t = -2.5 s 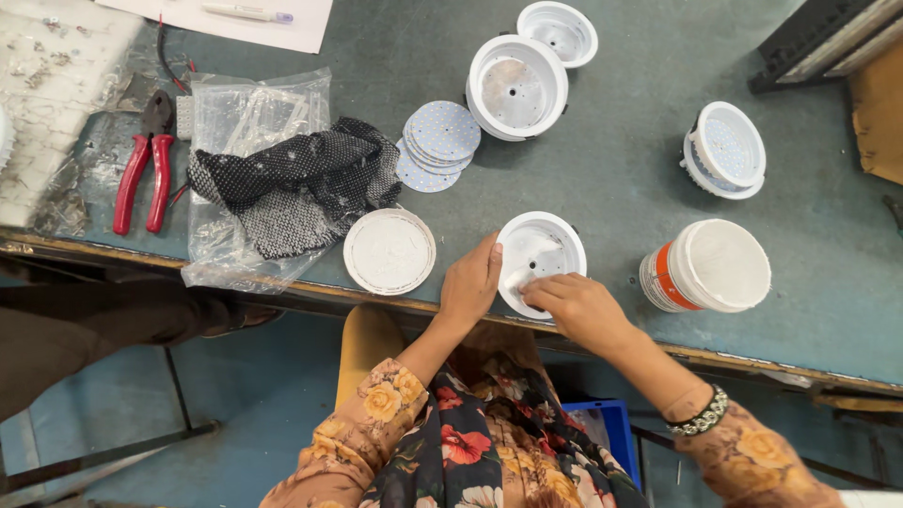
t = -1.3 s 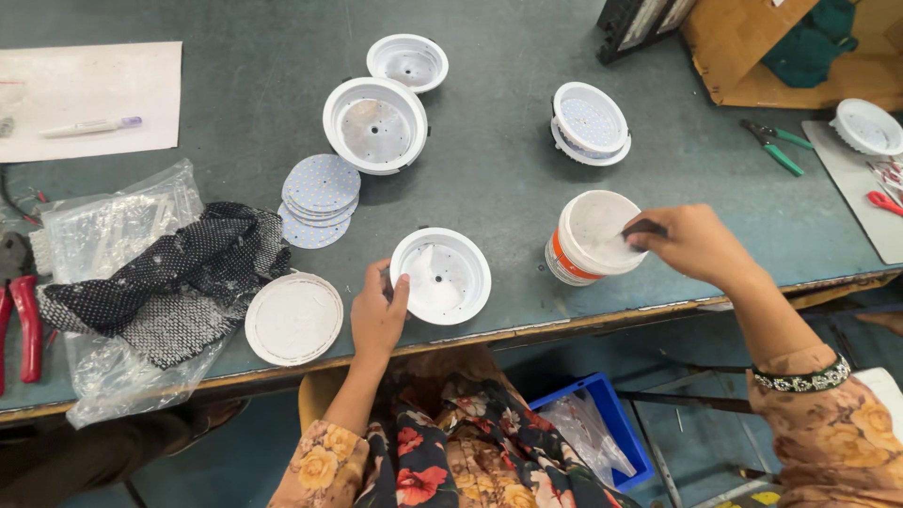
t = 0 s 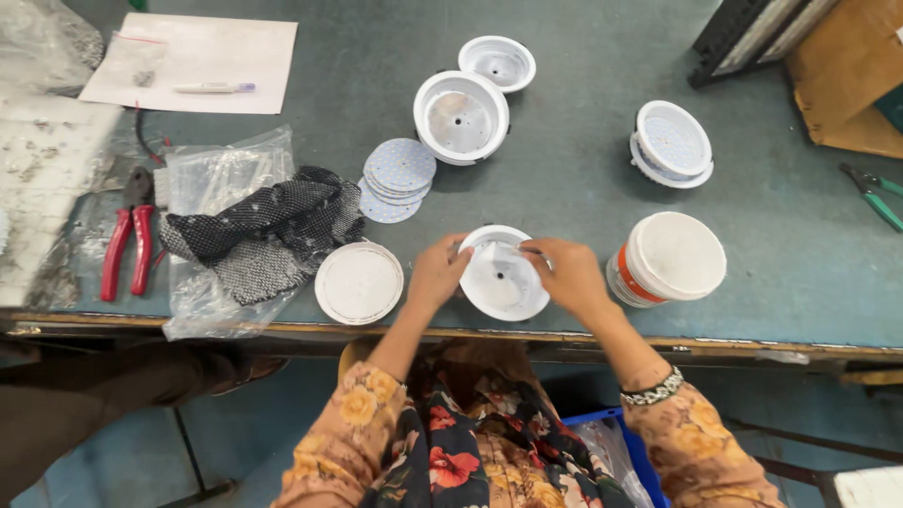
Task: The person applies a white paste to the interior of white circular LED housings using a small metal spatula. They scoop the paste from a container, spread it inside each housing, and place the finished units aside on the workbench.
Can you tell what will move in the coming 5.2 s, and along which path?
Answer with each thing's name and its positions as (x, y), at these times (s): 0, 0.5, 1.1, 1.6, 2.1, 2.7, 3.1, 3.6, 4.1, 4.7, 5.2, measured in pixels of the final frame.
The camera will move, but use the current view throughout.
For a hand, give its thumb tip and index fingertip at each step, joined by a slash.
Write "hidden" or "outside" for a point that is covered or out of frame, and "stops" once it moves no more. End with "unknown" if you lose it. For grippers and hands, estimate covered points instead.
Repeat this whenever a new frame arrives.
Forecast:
small metal spatula: (519, 253) (493, 269) (490, 253) (500, 281) (724, 242) (660, 245) (688, 240) (734, 244) (528, 270) (498, 287) (504, 270)
white round LED housing: (502, 272) (507, 276) (505, 278) (505, 276) (501, 291) (501, 292) (499, 292) (503, 297) (512, 295) (522, 298) (519, 298)
left hand: (472, 248)/(471, 238) (468, 257)/(466, 244) (465, 259)/(463, 243) (462, 260)/(461, 245) (456, 292)/(450, 292) (468, 271)/(460, 263) (466, 271)/(459, 263) (468, 265)/(464, 262) (474, 267)/(469, 262) (473, 275)/(471, 267) (474, 275)/(471, 265)
right hand: (528, 256)/(523, 244) (507, 275)/(493, 268) (501, 254)/(494, 247) (516, 291)/(502, 285) (714, 245)/(717, 231) (666, 252)/(660, 246) (682, 254)/(677, 244) (731, 247)/(728, 234) (534, 272)/(531, 261) (508, 307)/(497, 288) (513, 275)/(510, 266)

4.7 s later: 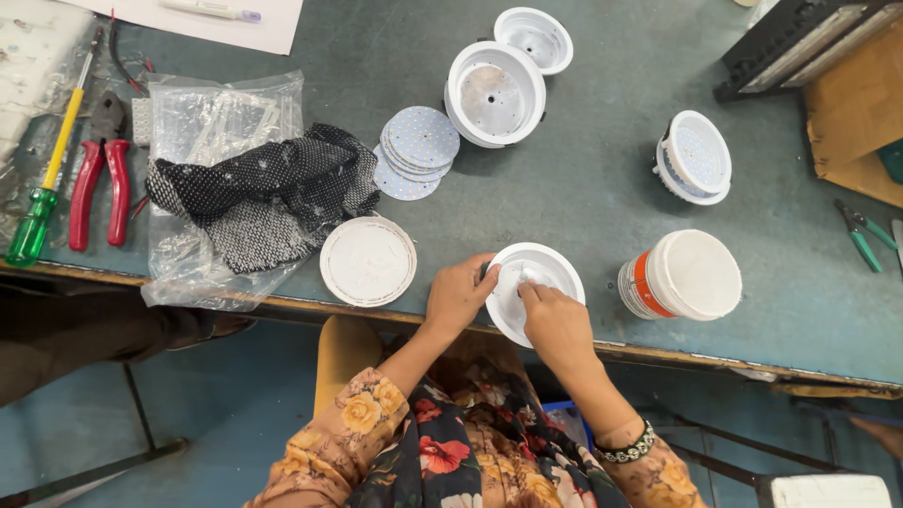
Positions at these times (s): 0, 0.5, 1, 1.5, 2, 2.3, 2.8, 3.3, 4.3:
small metal spatula: (523, 284) (535, 268) (538, 276) (540, 292) (541, 300) (550, 283) (550, 309) (676, 286) (665, 257)
white round LED housing: (533, 292) (531, 295) (530, 297) (532, 295) (533, 295) (530, 296) (534, 298) (533, 279) (560, 276)
left hand: (500, 269)/(495, 258) (502, 269)/(496, 256) (502, 271)/(495, 258) (500, 270)/(493, 256) (498, 271)/(491, 257) (498, 272)/(492, 259) (499, 271)/(493, 258) (489, 257)/(478, 239) (455, 159)/(420, 91)
right hand: (532, 306)/(522, 284) (544, 275)/(541, 265) (549, 285)/(540, 274) (553, 308)/(538, 294) (545, 324)/(536, 304) (565, 302)/(556, 287) (567, 333)/(549, 315) (693, 295)/(699, 286) (669, 265)/(654, 259)

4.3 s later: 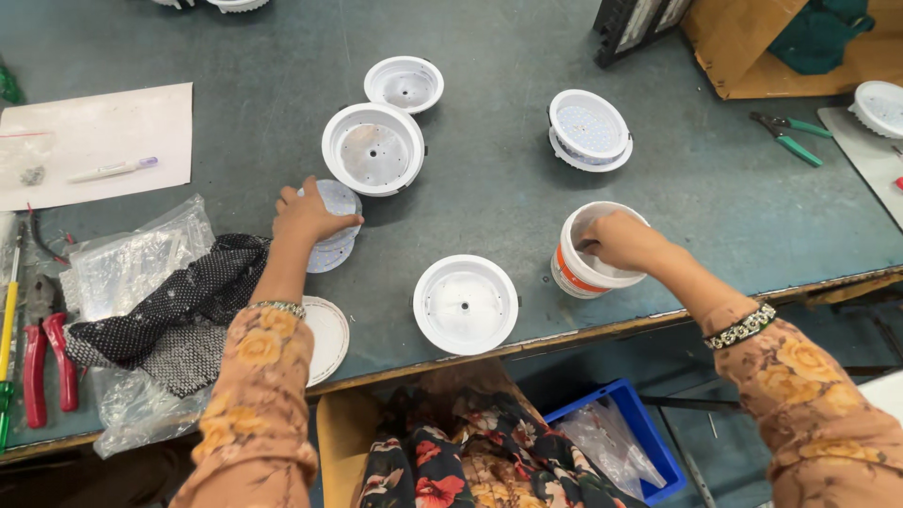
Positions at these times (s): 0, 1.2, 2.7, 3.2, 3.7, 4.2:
small metal spatula: (587, 244) (617, 268) (488, 379) (478, 367) (479, 357) (489, 387)
round LED circuit disc: (330, 206) (465, 284) (442, 346) (451, 354) (441, 358) (426, 347)
left hand: (360, 226)/(310, 178) (459, 298)/(450, 224) (414, 362)/(419, 286) (422, 372)/(446, 281) (412, 378)/(437, 284) (400, 372)/(418, 279)
right hand: (592, 251)/(579, 248) (633, 273)/(627, 259) (522, 406)/(506, 396) (521, 381)/(500, 372) (523, 369)/(506, 364) (528, 394)/(515, 391)

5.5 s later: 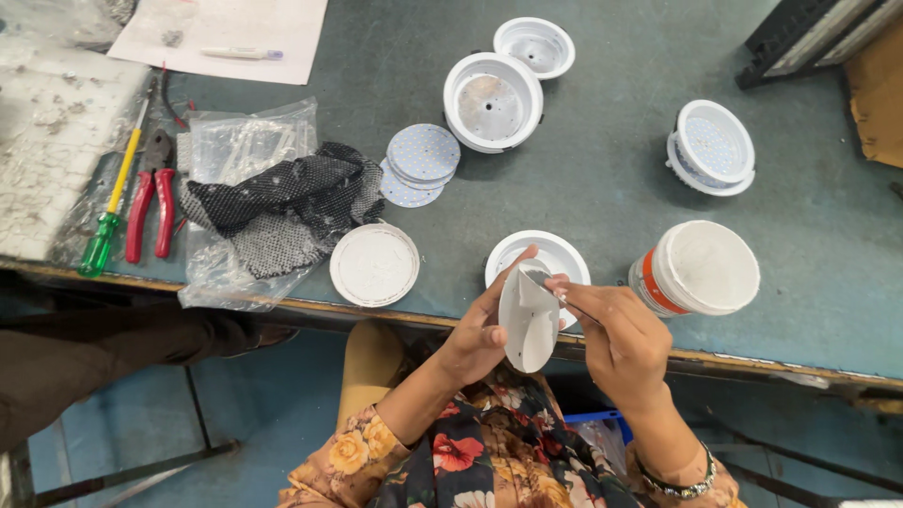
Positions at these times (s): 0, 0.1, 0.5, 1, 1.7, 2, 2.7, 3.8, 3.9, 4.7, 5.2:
small metal spatula: (543, 282) (540, 291) (575, 314) (570, 326) (577, 305) (562, 340) (551, 328) (528, 350) (536, 367) (533, 351) (548, 301)
round LED circuit disc: (528, 316) (528, 317) (526, 313) (547, 333) (538, 329) (532, 320) (525, 308) (505, 295) (500, 290) (504, 293) (497, 303)
left hand: (502, 334)/(536, 249) (503, 335)/(535, 251) (502, 353)/(524, 244) (555, 413)/(541, 265) (536, 409)/(531, 261) (539, 399)/(526, 255) (528, 378)/(506, 250) (489, 315)/(476, 239) (478, 305)/(473, 236) (476, 297)/(477, 238) (448, 293)/(499, 238)
right hand: (581, 304)/(567, 286) (579, 313)/(565, 298) (605, 333)/(604, 316) (575, 335)/(576, 316) (594, 316)/(595, 300) (580, 352)/(577, 334) (577, 347)/(575, 327) (558, 379)/(556, 369) (574, 375)/(571, 366) (564, 376)/(557, 363) (578, 320)/(570, 305)

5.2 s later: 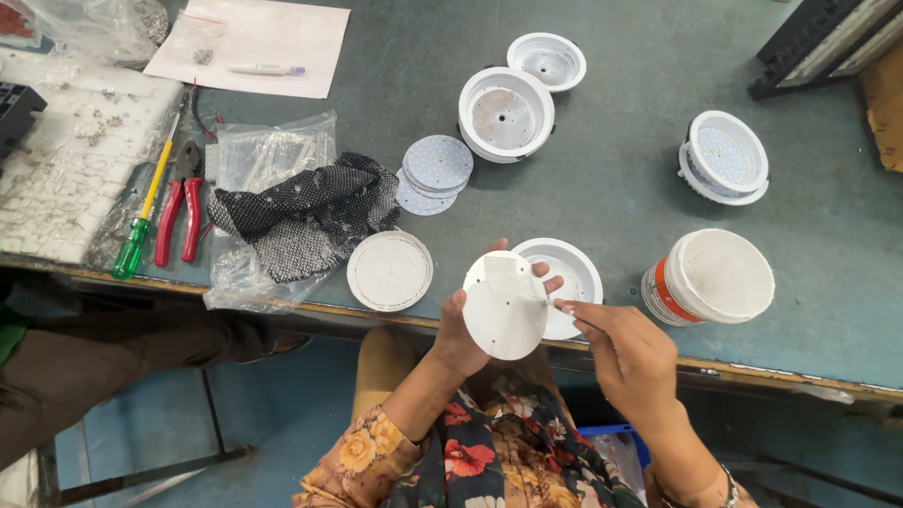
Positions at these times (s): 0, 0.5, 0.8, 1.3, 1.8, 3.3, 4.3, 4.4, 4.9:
small metal spatula: (555, 302) (537, 335) (571, 319) (561, 313) (601, 309) (770, 397) (694, 277) (698, 277) (763, 248)
round LED circuit disc: (505, 303) (502, 300) (504, 308) (531, 319) (516, 297) (638, 153) stops
left hand: (458, 292)/(508, 241) (466, 299)/(491, 244) (474, 329)/(496, 239) (532, 366)/(530, 260) (533, 331)/(524, 240) (615, 184)/(602, 139) (600, 349)/(620, 316) (646, 363)/(676, 325) (650, 366)/(669, 309)
right hand: (585, 321)/(576, 306) (567, 357)/(556, 343) (593, 332)/(592, 318) (558, 321)/(560, 303) (621, 321)/(624, 305) (793, 414)/(793, 398) (690, 283)/(684, 274) (694, 285)/(688, 277) (760, 247)/(743, 245)

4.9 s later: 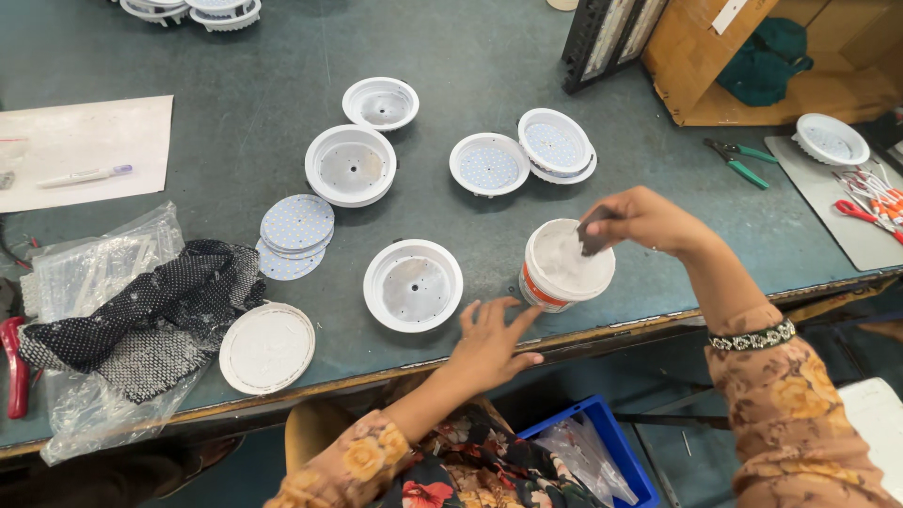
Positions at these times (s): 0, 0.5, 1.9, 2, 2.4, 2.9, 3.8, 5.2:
small metal spatula: (594, 230) (475, 257) (389, 315) (402, 326) (426, 288) (426, 304) (413, 318) (416, 300)
white round LED housing: (413, 285) (416, 290) (412, 302) (414, 302) (419, 297) (420, 298) (429, 332) (410, 320)
left hand: (542, 361)/(541, 304) (380, 277)/(378, 276) (371, 298)/(376, 282) (372, 298)/(376, 283) (378, 296)/(382, 282) (380, 298)/(386, 283) (388, 314)/(387, 309) (375, 316)/(371, 296)
right hand: (591, 230)/(580, 231) (492, 254)/(485, 244) (401, 319)/(392, 317) (423, 327)/(407, 326) (447, 288)/(441, 280) (440, 313)/(430, 303) (422, 312)/(414, 308) (434, 306)/(428, 297)

